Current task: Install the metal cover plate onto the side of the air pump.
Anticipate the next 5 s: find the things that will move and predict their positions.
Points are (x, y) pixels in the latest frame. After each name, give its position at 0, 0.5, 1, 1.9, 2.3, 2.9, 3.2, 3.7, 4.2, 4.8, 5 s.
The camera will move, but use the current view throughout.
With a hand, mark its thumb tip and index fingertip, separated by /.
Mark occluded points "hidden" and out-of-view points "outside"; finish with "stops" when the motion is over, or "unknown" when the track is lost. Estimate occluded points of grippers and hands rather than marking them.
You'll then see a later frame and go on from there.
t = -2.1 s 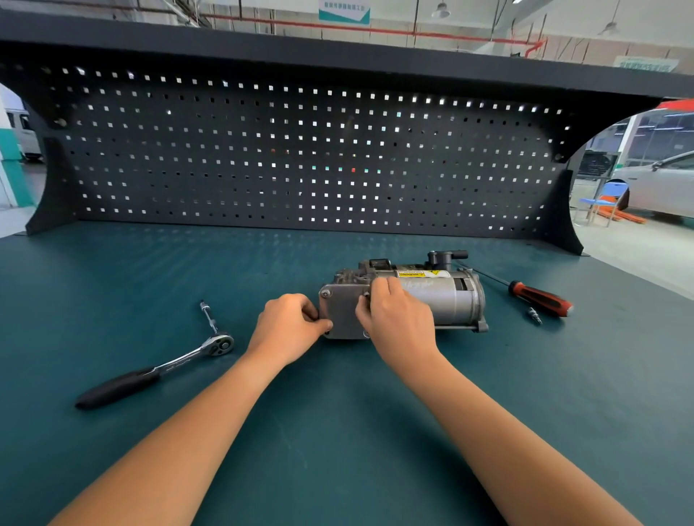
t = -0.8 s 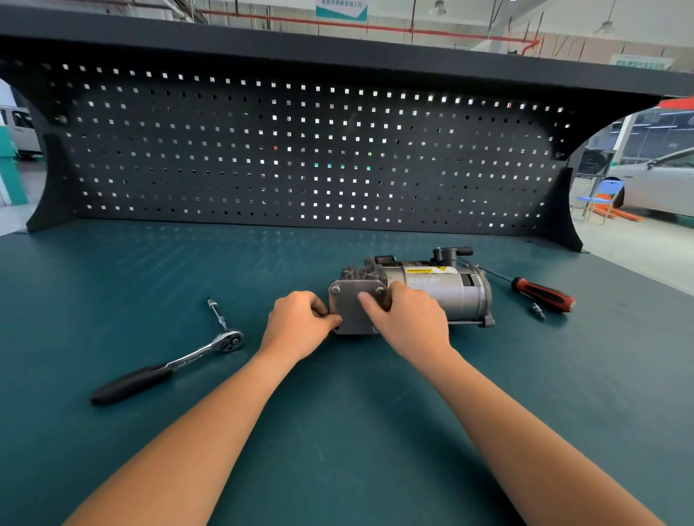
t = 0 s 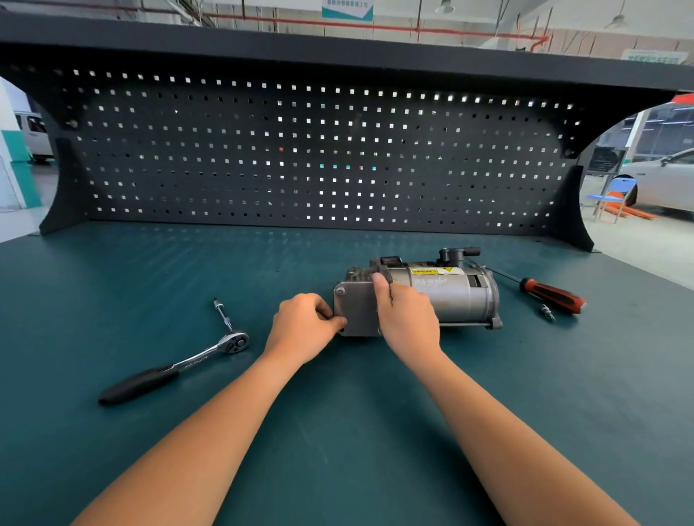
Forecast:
short steel bolt: (386, 291) (385, 291) (322, 397) hidden hidden (385, 291) stops
right hand: (375, 270)/(385, 308) (400, 262)/(384, 312) (342, 337)/(345, 343) (283, 387)/(282, 386) (386, 303)/(388, 302) (379, 290)/(381, 293) (376, 287)/(390, 297) (368, 292)/(396, 308) (375, 283)/(397, 304) (367, 283)/(391, 319) (374, 278)/(393, 298)

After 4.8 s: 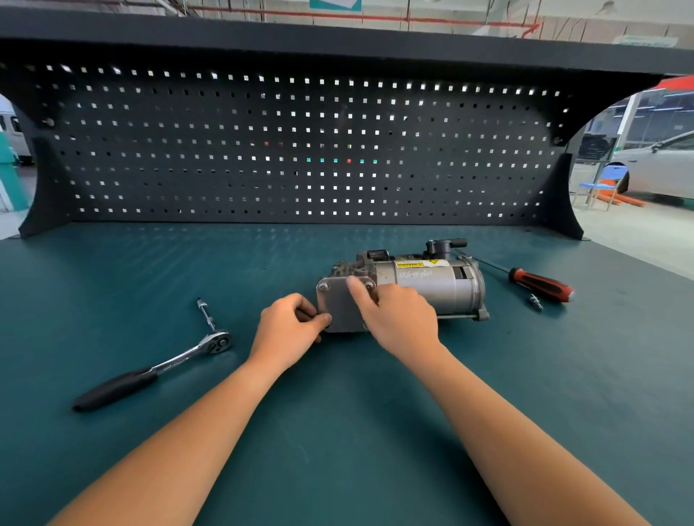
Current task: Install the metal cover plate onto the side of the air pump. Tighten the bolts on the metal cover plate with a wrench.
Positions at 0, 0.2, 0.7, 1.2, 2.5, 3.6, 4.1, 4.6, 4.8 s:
ratchet wrench with black handle: (167, 364) (167, 364) (167, 364) (167, 364) (260, 403) (264, 402) (243, 363) (306, 340) (240, 361)
square metal cover plate: (342, 305) (342, 304) (343, 304) (345, 305) (355, 299) stops
left hand: (328, 315)/(316, 319) (327, 315)/(316, 319) (328, 314)/(316, 318) (258, 306)/(237, 293) (305, 397)/(243, 412) (247, 405)/(236, 395) (253, 339)/(247, 314) (339, 358)/(333, 335) (235, 324)/(266, 327)
right hand: (350, 278)/(376, 314) (357, 273)/(377, 292) (360, 272)/(373, 314) (358, 288)/(378, 331) (313, 307)/(305, 305) (313, 300)/(310, 297) (308, 300)/(304, 295) (309, 300)/(305, 312) (312, 290)/(300, 298)

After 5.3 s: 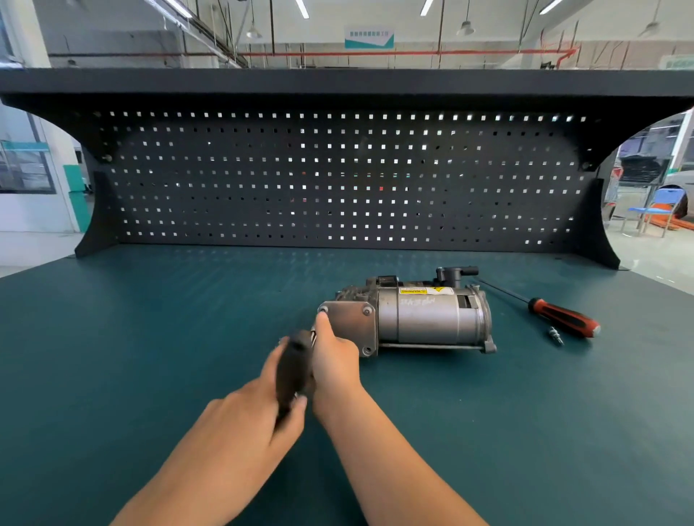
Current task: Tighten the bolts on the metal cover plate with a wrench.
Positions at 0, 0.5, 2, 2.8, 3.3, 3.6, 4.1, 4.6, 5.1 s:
ratchet wrench with black handle: (293, 388) (209, 392) (213, 361) (222, 355) (222, 346) (236, 345) (209, 378) (291, 382) (318, 419)
left hand: (305, 376)/(302, 316) (264, 355)/(287, 372) (283, 341)/(299, 353) (288, 352)/(302, 363) (287, 342)/(318, 354) (290, 352)/(305, 343) (278, 342)/(326, 366) (309, 373)/(312, 377) (306, 379)/(303, 322)
right hand: (312, 317)/(298, 340) (307, 312)/(293, 325) (306, 312)/(291, 327) (306, 314)/(291, 332) (303, 314)/(292, 328) (309, 316)/(296, 330) (309, 314)/(298, 327) (305, 321)/(299, 342) (315, 315)/(296, 333)

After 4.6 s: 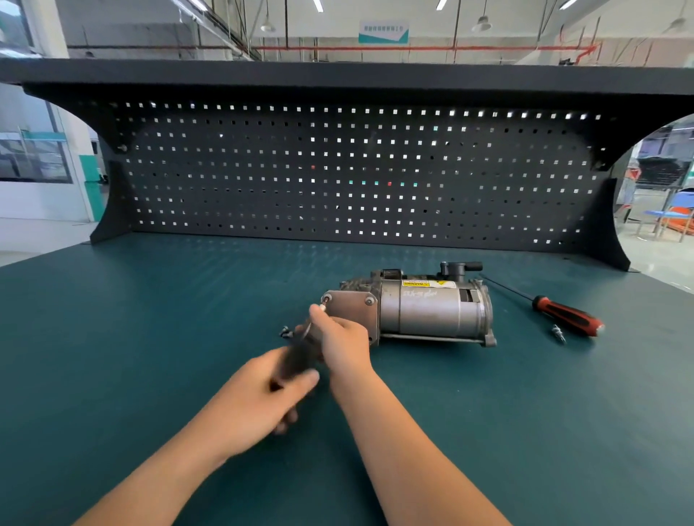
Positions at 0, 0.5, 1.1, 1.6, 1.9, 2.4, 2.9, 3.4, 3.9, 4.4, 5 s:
ratchet wrench with black handle: (293, 367) (318, 404) (251, 346) (253, 333) (214, 347) (227, 335) (220, 334) (228, 336) (225, 348) (256, 340) (262, 361)
square metal cover plate: (355, 310) (355, 310) (355, 310) (355, 310) (355, 310) (355, 310) (341, 318) (349, 320) (348, 319) (344, 307) (344, 307)
left hand: (310, 359)/(313, 362) (307, 364)/(306, 310) (318, 357)/(334, 344) (310, 326)/(327, 334) (288, 338)/(297, 339) (304, 341)/(312, 301) (301, 346)/(309, 312) (301, 363)/(311, 350) (304, 364)/(319, 332) (336, 372)/(352, 321) (337, 379)/(351, 333)
right hand: (308, 309)/(302, 330) (318, 305)/(299, 321) (316, 306)/(300, 320) (313, 305)/(302, 318) (312, 304)/(305, 326) (309, 302)/(299, 322) (366, 273)/(366, 266) (355, 316)/(378, 277) (358, 324)/(381, 275) (385, 309)/(373, 314) (359, 316)/(351, 317)

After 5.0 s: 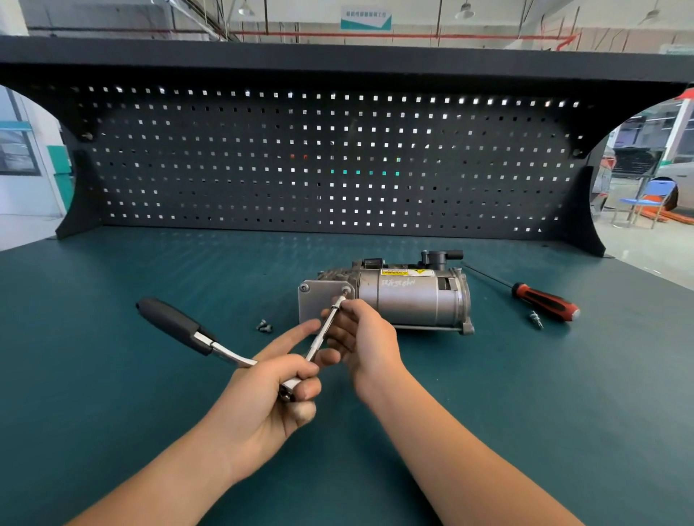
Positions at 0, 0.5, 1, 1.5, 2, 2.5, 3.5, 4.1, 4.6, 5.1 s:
ratchet wrench with black handle: (234, 357) (233, 369) (335, 382) (235, 332) (328, 385) (230, 337) (268, 323) (289, 307) (229, 278) (294, 296)
silver air pump: (396, 295) (396, 295) (396, 295) (396, 295) (396, 295) (396, 295) (396, 295) (388, 285) stops
square metal cover plate: (321, 302) (321, 302) (321, 302) (321, 302) (321, 302) (321, 302) (321, 302) (313, 268) (301, 264) (306, 260)
short steel bolt: (346, 291) (346, 291) (345, 291) (347, 290) (346, 290) (346, 291) hidden (338, 270) stops
left hand: (313, 373)/(327, 325) (318, 346)/(328, 321) (334, 357)/(357, 332) (318, 330)/(334, 309) (339, 350)/(341, 305) (313, 335)/(333, 320) (341, 334)/(365, 301) (330, 307)/(342, 286) (283, 288)/(302, 295) (309, 293)/(320, 298)
right hand: (337, 307)/(327, 309) (334, 301)/(325, 310) (325, 299)/(317, 320) (330, 291)/(316, 311) (322, 295)/(322, 325) (327, 289)/(316, 324) (335, 284)/(330, 320) (327, 277)/(312, 302) (314, 270)/(301, 294) (316, 275)/(309, 294)

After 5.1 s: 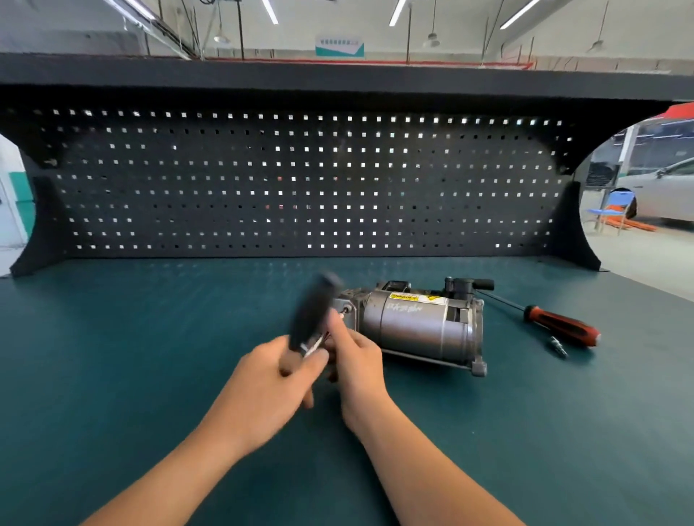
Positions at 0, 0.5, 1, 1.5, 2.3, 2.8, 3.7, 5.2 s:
ratchet wrench with black handle: (300, 342) (228, 323) (256, 328) (321, 384) (296, 332) (219, 333) (218, 357) (216, 340)
left hand: (319, 339)/(332, 344) (290, 351)/(301, 333) (323, 325)/(346, 338) (303, 369)/(298, 360) (288, 346)/(298, 323) (256, 313)/(288, 332) (260, 316)/(318, 339) (277, 351)/(278, 347)

